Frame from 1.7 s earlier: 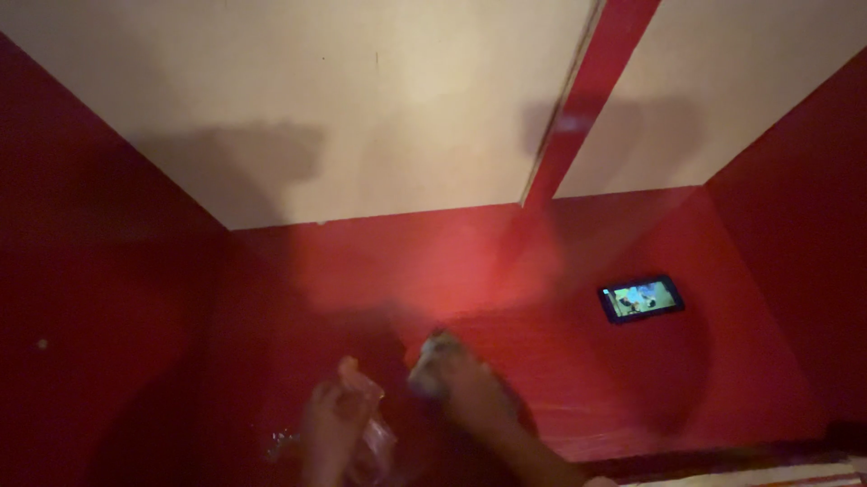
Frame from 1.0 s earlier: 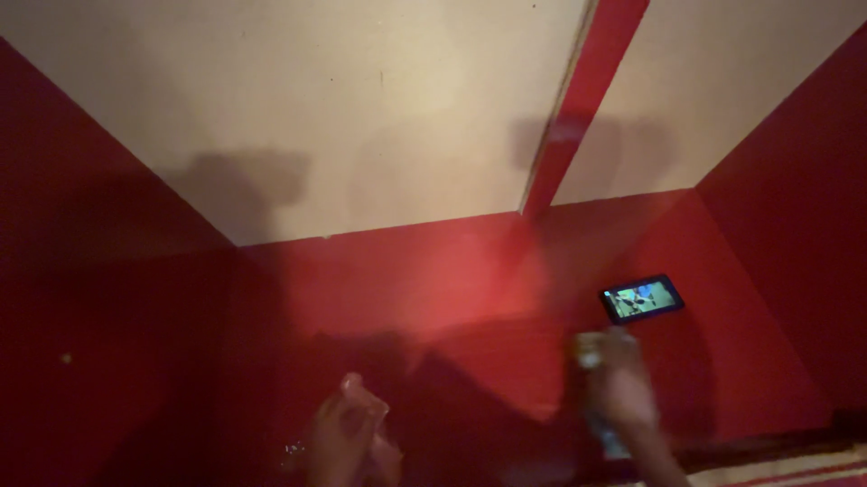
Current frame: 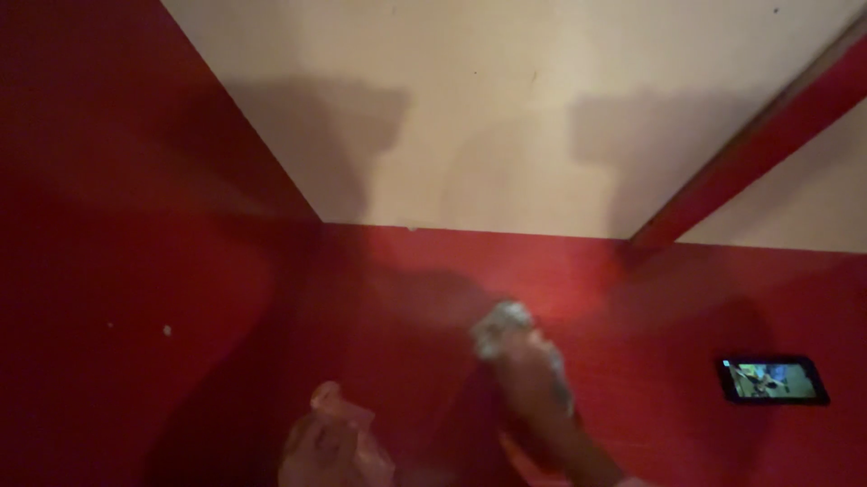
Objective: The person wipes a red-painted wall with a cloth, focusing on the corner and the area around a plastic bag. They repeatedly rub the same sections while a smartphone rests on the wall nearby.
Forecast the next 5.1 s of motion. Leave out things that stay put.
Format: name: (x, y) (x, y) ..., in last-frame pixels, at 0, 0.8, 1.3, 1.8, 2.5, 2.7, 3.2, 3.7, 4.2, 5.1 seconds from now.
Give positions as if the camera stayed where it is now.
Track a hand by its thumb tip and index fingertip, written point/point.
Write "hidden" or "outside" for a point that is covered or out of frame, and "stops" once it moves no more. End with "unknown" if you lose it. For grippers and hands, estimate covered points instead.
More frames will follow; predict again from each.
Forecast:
blue-grey patterned cloth: (515, 345) (555, 304) (633, 294) (531, 282) (542, 300) (479, 289) (369, 281) (466, 311) (358, 238) (300, 396)
pink plastic bag: (347, 438) (326, 444) (295, 441) (343, 438) (299, 442) (290, 432) (233, 477) (199, 483) outside (206, 431)
left hand: (348, 413)/(343, 419) (333, 424)/(333, 422) (323, 427)/(327, 417) (350, 414)/(338, 395) (306, 433)/(305, 418) (303, 416)/(302, 399) (244, 464)/(243, 444) (194, 476)/(189, 453) outside/(194, 460) (128, 426)/(146, 403)
right hand: (500, 345)/(509, 312) (547, 296)/(566, 283) (631, 262)/(671, 261) (506, 259)/(527, 241) (510, 281)/(529, 264) (453, 281)/(468, 261) (341, 295)/(343, 277) (426, 309)/(451, 275) (311, 243)/(322, 200) (251, 454)/(235, 425)

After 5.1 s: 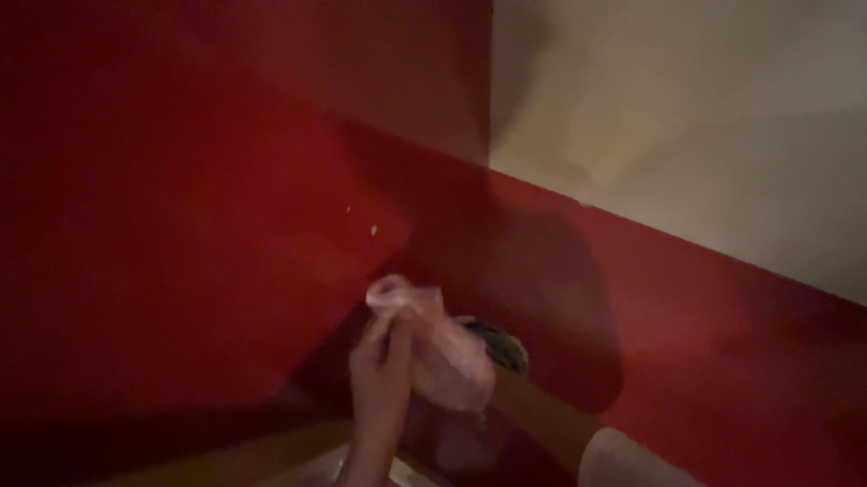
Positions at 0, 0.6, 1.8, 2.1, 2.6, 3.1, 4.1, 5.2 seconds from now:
blue-grey patterned cloth: (499, 346) (699, 411) (536, 464) outside (662, 484) outside outside (462, 386)
pink plastic bag: (439, 346) (582, 291) (535, 378) stops
left hand: (402, 323)/(409, 312) (569, 307)/(554, 267) (407, 457)/(405, 439) (487, 467)/(466, 463) (495, 438)/(490, 440) (556, 313)/(551, 304) (402, 485)/(394, 461) outside
right hand: (459, 381)/(449, 355) (679, 394)/(683, 361) outside/(511, 461) outside/(570, 471) outside/(586, 461) outside/(586, 463) outside (410, 381)/(406, 365)

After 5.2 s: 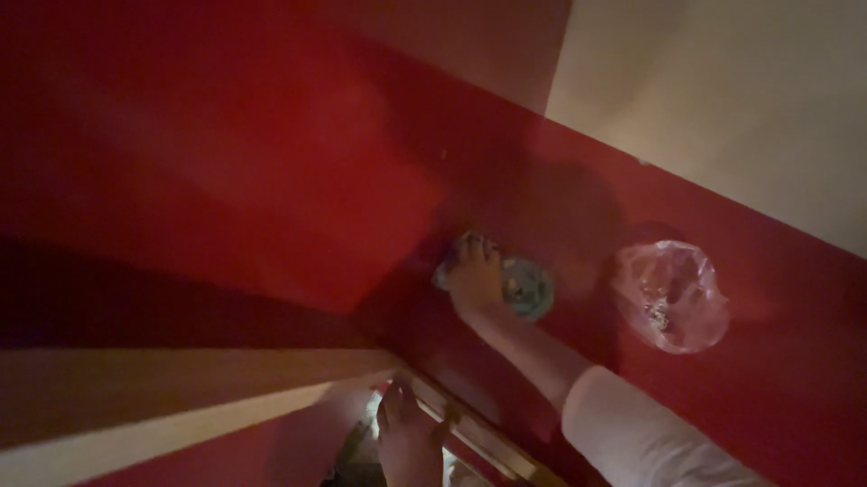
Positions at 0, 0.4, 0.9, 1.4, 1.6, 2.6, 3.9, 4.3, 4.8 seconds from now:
blue-grey patterned cloth: (512, 281) (472, 308) (520, 329) (554, 370) (546, 361) (587, 360) (607, 353) (574, 361) (489, 320)
left hand: (454, 415)/(403, 371) (449, 415)/(404, 370) (455, 405)/(408, 368) (455, 405)/(409, 369) (454, 398)/(410, 366) (458, 390)/(408, 365) (454, 384)/(409, 352) (451, 388)/(407, 360) (448, 401)/(424, 372)
right hand: (458, 273)/(453, 257) (428, 347)/(410, 341) (506, 370)/(468, 354) (517, 411)/(503, 390) (493, 395)/(488, 390) (588, 331)/(575, 320) (604, 339)/(605, 299) (548, 357)/(553, 311) (482, 319)/(472, 292)

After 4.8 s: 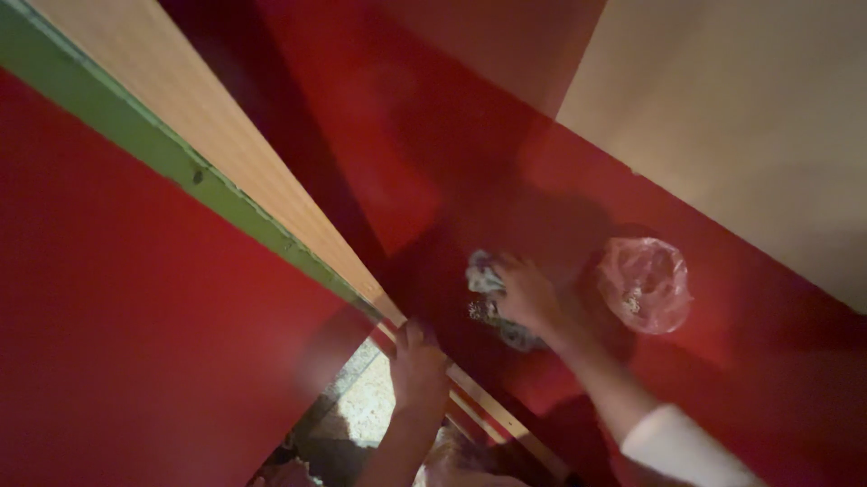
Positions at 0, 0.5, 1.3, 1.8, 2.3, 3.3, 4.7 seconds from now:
blue-grey patterned cloth: (499, 300) (501, 301) (526, 326) (527, 318) (616, 312) (567, 351) (546, 339)
right hand: (493, 297)/(488, 270) (467, 346)/(449, 316) (479, 334)/(463, 314) (474, 313)/(468, 303) (613, 264)/(623, 245) (564, 305)/(555, 300) (486, 330)/(485, 321)

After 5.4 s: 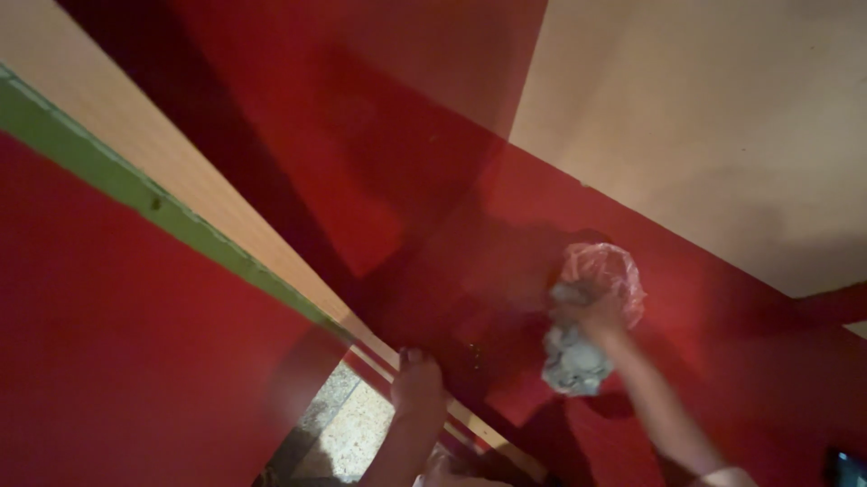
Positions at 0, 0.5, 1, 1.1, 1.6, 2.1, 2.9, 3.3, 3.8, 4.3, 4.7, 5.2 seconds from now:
blue-grey patterned cloth: (576, 345) (617, 327) (533, 360) (516, 342) (522, 348) (526, 351) (632, 316) (619, 331) (549, 345) (540, 352) (542, 360) (542, 361)
left hand: (445, 400)/(421, 357) (438, 397)/(421, 367) (439, 394)/(420, 359) (443, 394)/(420, 361) (437, 394)/(420, 363) (442, 396)/(422, 368) (446, 393)/(427, 371) (447, 392)/(428, 365) (447, 380)/(434, 359) (446, 379)/(437, 358) (438, 372)/(435, 359) (437, 369)/(435, 361)
right hand: (558, 307)/(561, 289) (617, 286)/(624, 265) (507, 330)/(504, 320) (482, 333)/(479, 324) (477, 380)/(457, 355) (465, 358)/(464, 353) (625, 272)/(634, 258) (606, 297)/(613, 272) (489, 350)/(483, 330) (488, 375)/(475, 360) (488, 371)/(479, 357) (481, 363)/(482, 351)

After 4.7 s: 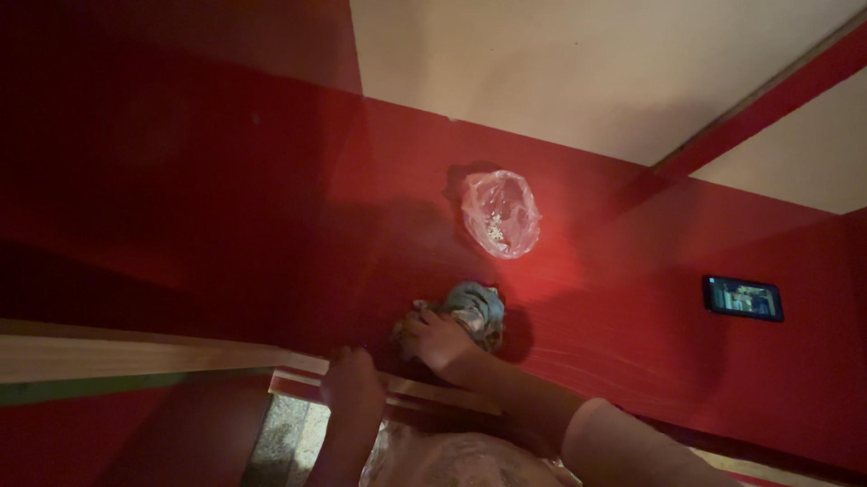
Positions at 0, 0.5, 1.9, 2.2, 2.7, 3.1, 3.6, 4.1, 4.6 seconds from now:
blue-grey patterned cloth: (463, 317) (464, 317) (507, 241) (484, 318) (476, 320) (468, 320) (477, 318) (518, 250) (474, 298)
left hand: (368, 377)/(362, 364) (368, 372)/(363, 366) (373, 375)/(365, 368) (374, 382)/(364, 368) (380, 374)/(364, 360) (373, 376)/(358, 362) (376, 379)/(359, 366) (378, 382)/(359, 371) (486, 351)/(434, 272)
right hand: (417, 352)/(404, 342) (408, 346)/(406, 335) (493, 213)/(500, 179) (467, 310)/(454, 279) (426, 369)/(418, 341) (420, 371)/(408, 350) (418, 350)/(413, 335) (515, 214)/(526, 193) (470, 258)/(493, 244)

